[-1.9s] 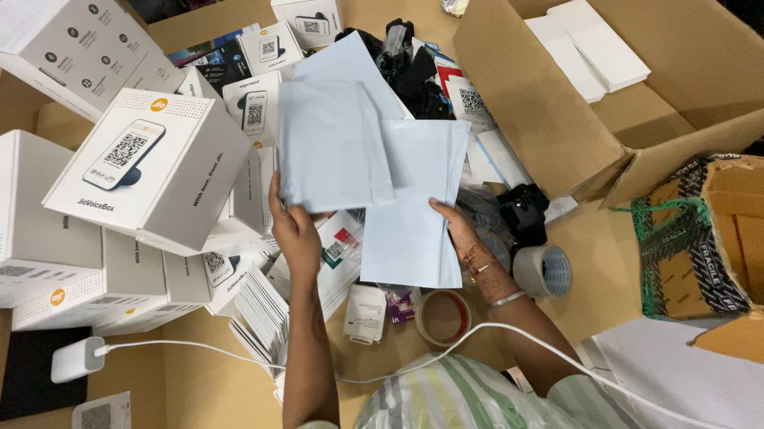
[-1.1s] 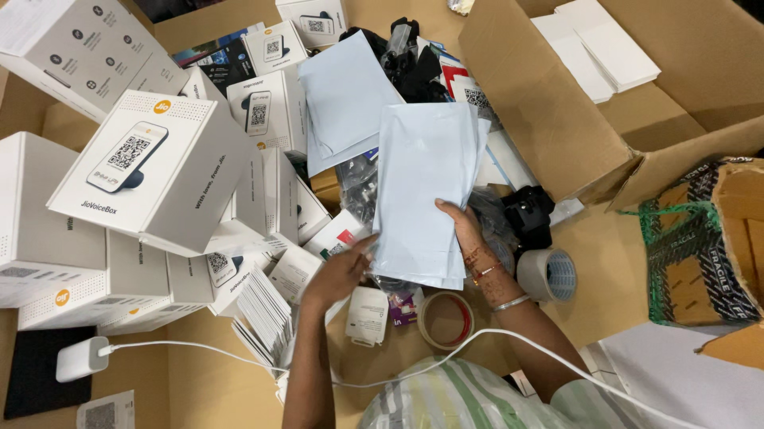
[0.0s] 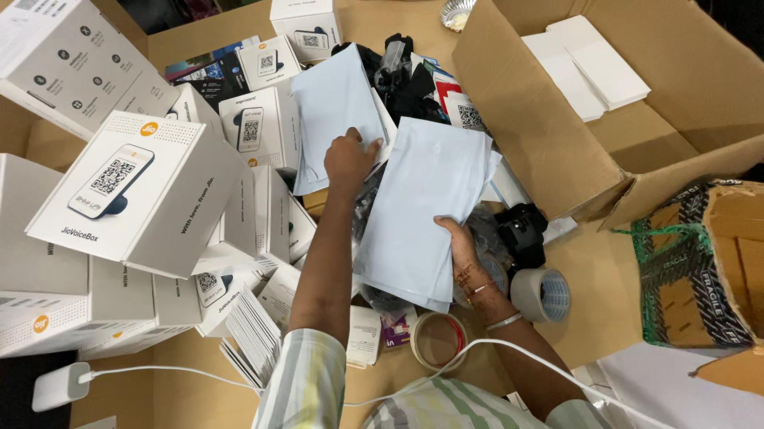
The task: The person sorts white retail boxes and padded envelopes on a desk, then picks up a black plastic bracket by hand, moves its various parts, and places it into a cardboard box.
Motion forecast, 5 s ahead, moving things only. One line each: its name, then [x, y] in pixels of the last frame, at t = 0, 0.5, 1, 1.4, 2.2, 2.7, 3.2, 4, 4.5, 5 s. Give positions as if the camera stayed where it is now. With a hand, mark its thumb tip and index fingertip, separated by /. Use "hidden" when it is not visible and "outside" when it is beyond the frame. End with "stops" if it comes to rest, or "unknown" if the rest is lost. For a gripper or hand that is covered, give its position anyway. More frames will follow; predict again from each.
stack of pale blue envelopes: [424, 212] [423, 214] [413, 218] [408, 215] [419, 205] [423, 209] [429, 206] [421, 210] stops
pale blue envelope: [420, 209] [419, 211] [409, 214] [404, 211] hidden hidden hidden hidden hidden hidden
pale blue envelope: [338, 110] [337, 112] [329, 131] [265, 196] [388, 226] [397, 235] [412, 219] [413, 213] [410, 216] [410, 223]
left hand: [376, 139]/[356, 140] [368, 143]/[363, 143] [344, 171]/[339, 181] [269, 211]/[287, 230] [356, 244]/[337, 227] [380, 262]/[373, 252] [357, 198]/[348, 182] [378, 157]/[353, 146] [359, 157]/[354, 153] [310, 168]/[314, 173]
right hand: [440, 219]/[432, 216] [438, 217]/[430, 218] [433, 221]/[424, 221] [425, 220]/[418, 212] [452, 200]/[436, 199] [434, 204]/[430, 199] [444, 205]/[440, 199] [439, 206]/[432, 203] stops

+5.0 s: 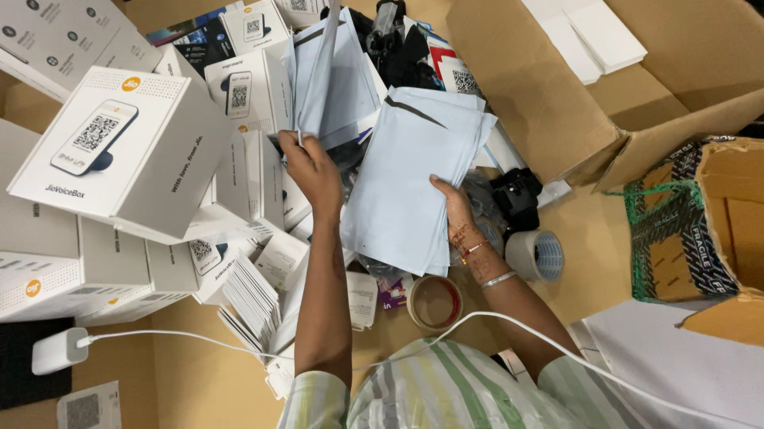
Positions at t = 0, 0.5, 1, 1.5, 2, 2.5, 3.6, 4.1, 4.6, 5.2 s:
stack of pale blue envelopes: [415, 181] [421, 181] [427, 183] [418, 184] [412, 183] [423, 184] [419, 188] [414, 183] [432, 177] [418, 181]
pale blue envelope: [408, 181] [416, 184] [424, 186] hidden hidden hidden hidden hidden hidden hidden
pale blue envelope: [315, 74] [330, 145] [389, 165] [403, 182] [402, 177] [418, 170] [413, 179] [406, 180] [432, 182] hidden
pale blue envelope: hidden [322, 80] [322, 80] [322, 80] [322, 80] [322, 80] [329, 76] [311, 95] [349, 197] [406, 205]
left hand: [306, 139]/[310, 145] [275, 204]/[283, 207] [370, 236]/[375, 219] [430, 269]/[423, 266] [428, 262]/[423, 255] [382, 179]/[382, 168] [350, 128]/[347, 121] [331, 149]/[325, 144] [290, 225]/[300, 220] [353, 230]/[344, 211]

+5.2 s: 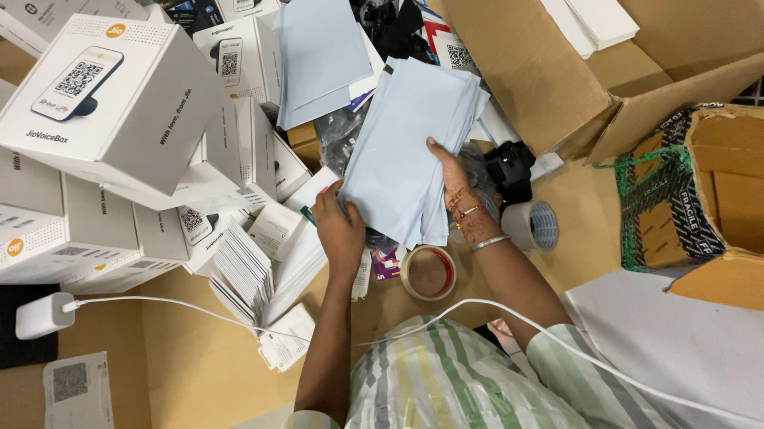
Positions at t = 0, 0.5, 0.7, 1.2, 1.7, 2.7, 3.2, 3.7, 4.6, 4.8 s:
pale blue envelope: [325, 50] [325, 50] [325, 50] [331, 21] [325, 25] [384, 124] [405, 133] [411, 128] hidden hidden
pale blue envelope: hidden hidden hidden hidden hidden [309, 62] [309, 62] [312, 60] [355, 127] [384, 153]
left hand: [347, 201]/[339, 181] [352, 136]/[347, 125] [360, 92]/[352, 65] [360, 76]/[357, 63] [349, 93]/[347, 88] [309, 182]/[307, 174] [348, 182]/[346, 169] [334, 125]/[319, 94] [312, 201]/[289, 176] [340, 216]/[337, 193]

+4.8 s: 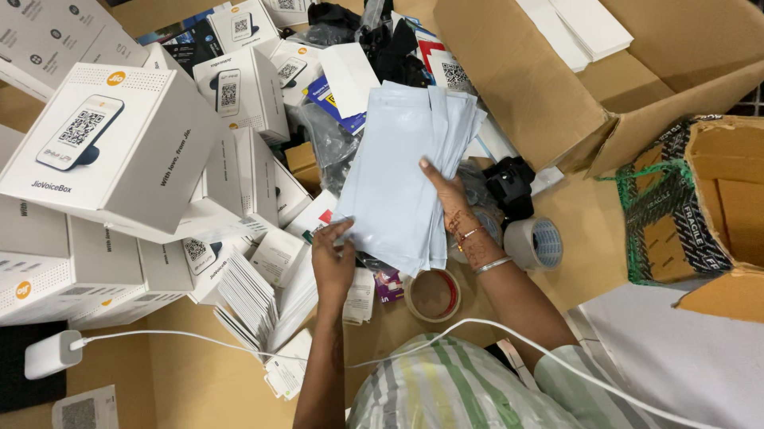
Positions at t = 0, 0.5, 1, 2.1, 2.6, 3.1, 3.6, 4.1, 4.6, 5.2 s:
stack of pale blue envelopes: [408, 179] [402, 126] [382, 156] [395, 167] [389, 120] [482, 57] [556, 16] [561, 25] [527, 36] [530, 24]
pale blue envelope: [388, 176] [379, 136] [368, 179] [392, 182] [385, 126] [468, 62] [548, 22] [558, 28] [521, 37] [523, 27]
left hand: [347, 241]/[343, 218] [358, 185]/[321, 147] [341, 185]/[298, 150] [355, 197]/[341, 172] [376, 164]/[353, 143] [466, 86]/[447, 80] [532, 25]/[511, 37] [578, 85]/[563, 40] [577, 92]/[574, 36] [576, 92]/[574, 38]
right hand: [423, 165]/[425, 161] [412, 163]/[412, 140] [399, 170]/[443, 119] [409, 190]/[426, 159] [405, 162]/[424, 133] [528, 107]/[536, 80] [612, 26]/[608, 19] [594, 25]/[597, 17] [553, 36]/[557, 30] [548, 48]/[560, 10]

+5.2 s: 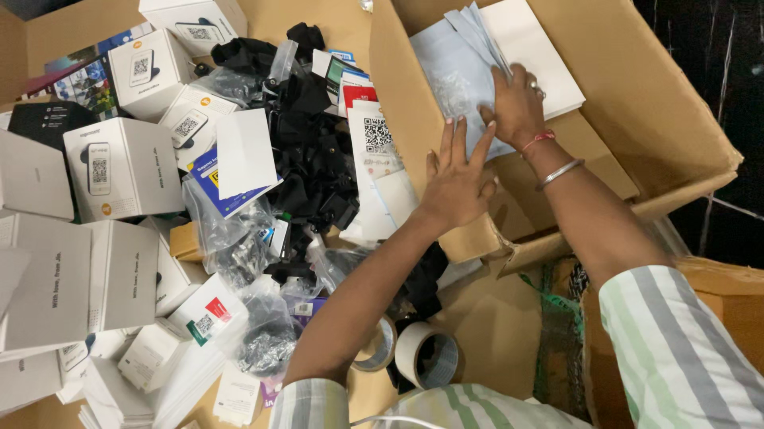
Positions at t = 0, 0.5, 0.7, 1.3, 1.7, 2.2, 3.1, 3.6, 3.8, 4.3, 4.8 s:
stack of pale blue envelopes: [463, 81] [493, 134] stops
black plastic bracket with strap: hidden hidden hidden [342, 226] [346, 211] [361, 218] [315, 322] [266, 341] [237, 339] [121, 397] [136, 386]
left hand: [492, 187]/[489, 127] [461, 238]/[455, 195] [386, 270]/[382, 240] [306, 310]/[291, 282] [299, 314]/[290, 286] [297, 317]/[290, 287] [300, 326]/[265, 292] [267, 301]/[250, 274] [204, 324]/[183, 315] [165, 406]/[151, 403] [160, 408]/[134, 401]
right hand: [483, 111]/[496, 68] [435, 148]/[429, 135] [390, 205]/[383, 193] [330, 273]/[324, 248] [356, 225]/[369, 181] [358, 210]/[374, 199] [330, 308]/[334, 272] [268, 377]/[269, 346] [313, 325]/[318, 309] [196, 409]/[199, 367] [214, 379]/[204, 347]

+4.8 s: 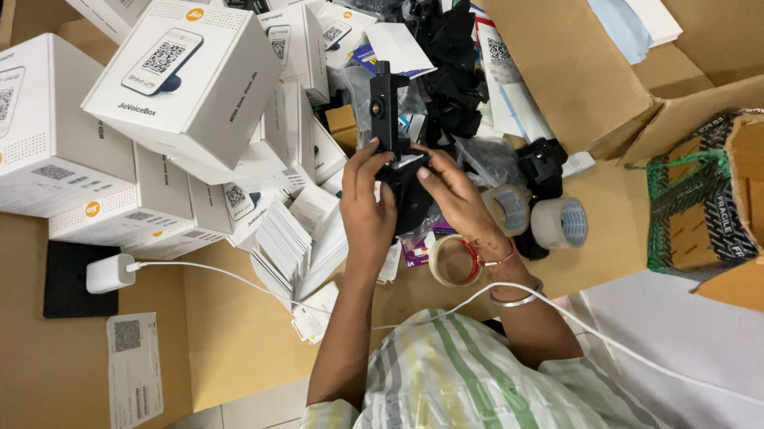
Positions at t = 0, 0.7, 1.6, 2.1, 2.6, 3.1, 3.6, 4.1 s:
black plastic bracket with strap: [392, 141] [436, 130] [438, 132] [428, 159] [437, 161] [450, 146] [450, 143] [426, 158]
left hand: [381, 186]/[385, 156] [437, 170]/[442, 157] [443, 183]/[450, 160] [429, 173]/[406, 152] [445, 186]/[414, 149] [445, 192]/[430, 155] [422, 161]/[421, 144] [413, 171]/[412, 169]
right hand: [421, 172]/[410, 149] [460, 162]/[441, 171] [456, 159]/[447, 152] [451, 166]/[440, 159] [458, 161]/[450, 148] [472, 152]/[454, 151] [460, 146]/[449, 137] [456, 144]/[446, 135]

